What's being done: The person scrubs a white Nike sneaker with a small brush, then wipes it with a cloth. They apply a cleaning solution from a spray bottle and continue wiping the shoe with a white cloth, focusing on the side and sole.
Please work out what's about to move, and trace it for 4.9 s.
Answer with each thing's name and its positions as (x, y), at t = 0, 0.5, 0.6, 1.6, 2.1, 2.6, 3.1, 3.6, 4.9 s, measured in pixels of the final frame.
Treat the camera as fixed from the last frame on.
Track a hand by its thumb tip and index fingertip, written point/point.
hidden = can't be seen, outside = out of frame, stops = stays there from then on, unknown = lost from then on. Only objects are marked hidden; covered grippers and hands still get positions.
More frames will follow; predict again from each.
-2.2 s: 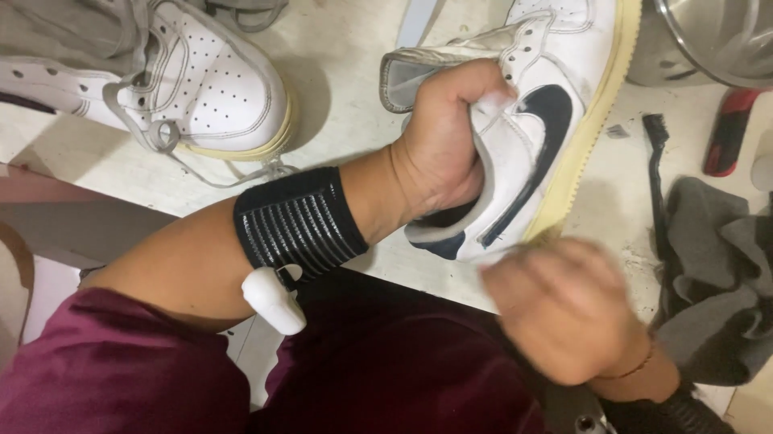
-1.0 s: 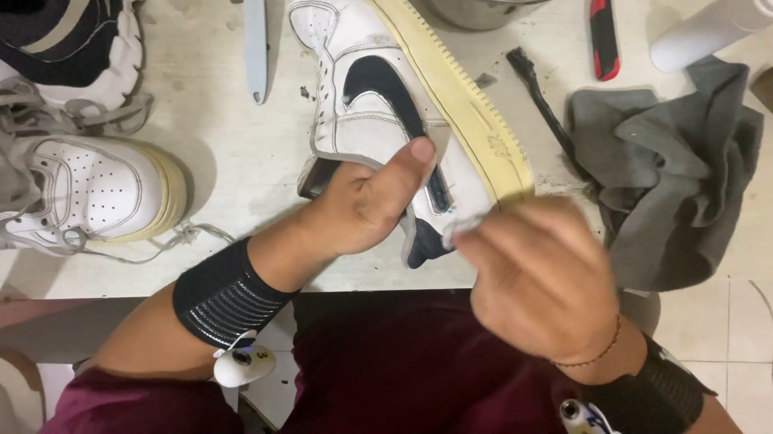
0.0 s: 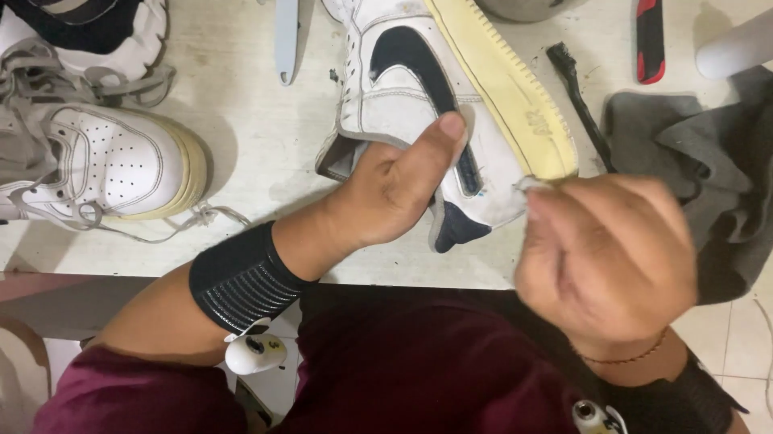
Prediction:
white Nike sneaker without laces: (437, 102) (433, 102) (436, 99) (428, 104) (416, 99) (424, 105) (426, 100) (417, 101) (420, 54)
small white cleaning wad: (529, 187) (512, 195) (510, 183) (471, 211) (608, 177) hidden hidden hidden hidden
gray cloth: (700, 163) (700, 163) (700, 163) (700, 163) (700, 163) (633, 184) (549, 212) (554, 197) (447, 126)
left hand: (453, 121)/(471, 121) (460, 119)/(413, 176) (458, 119)/(406, 179) (459, 125)/(446, 169) (433, 115)/(445, 220) (438, 115)/(441, 202) (426, 122)/(444, 92) (432, 109)/(470, 96) (423, 222)/(432, 211)
right hand: (530, 197)/(528, 193) (521, 203)/(512, 201) (504, 204)/(499, 199) (478, 221)/(476, 216) (608, 205)/(598, 182) unknown

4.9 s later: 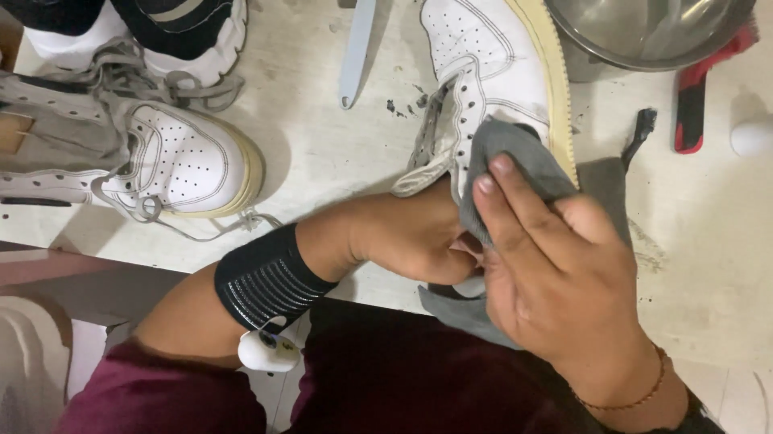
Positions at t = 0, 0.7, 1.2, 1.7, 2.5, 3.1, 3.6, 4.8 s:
white Nike sneaker without laces: (495, 102) (513, 99) (528, 143) (513, 153) (487, 154) (469, 137) (463, 156) (467, 158)
small white cleaning wad: hidden hidden hidden hidden (568, 193) (433, 201) (447, 228) (457, 218)
gray cloth: (537, 181) (595, 218) (588, 236) (628, 215) (668, 194) stops
left hand: (472, 257)/(484, 249) (485, 243)/(497, 242) (496, 240)/(524, 244) (499, 217)/(519, 186) (451, 223)/(477, 238) (423, 190)/(452, 262) (427, 193)/(440, 271) (422, 232)/(451, 278)
right hand: (491, 232)/(483, 184) (494, 220)/(488, 179) (517, 297)/(504, 263) unknown

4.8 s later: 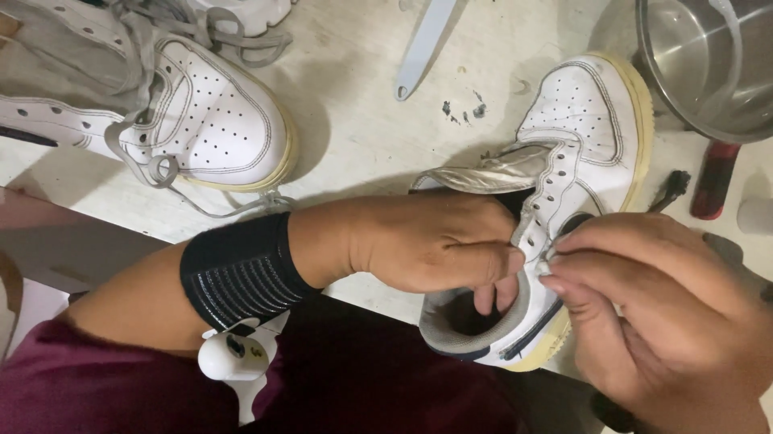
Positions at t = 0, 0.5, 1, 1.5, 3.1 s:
white Nike sneaker without laces: (562, 197) (553, 193) (554, 187) (566, 189) (576, 245)
small white cleaning wad: (546, 262) (542, 244) (536, 257) (529, 280) (633, 274)
left hand: (500, 267)/(507, 316) (525, 280)/(502, 322) (522, 281)/(500, 325) (512, 290)/(487, 297) (508, 321)/(479, 318)
right hand: (565, 265)/(558, 269) (577, 235)/(547, 247) (572, 244)/(547, 246) (582, 259)/(543, 268) (659, 246)/(648, 263)

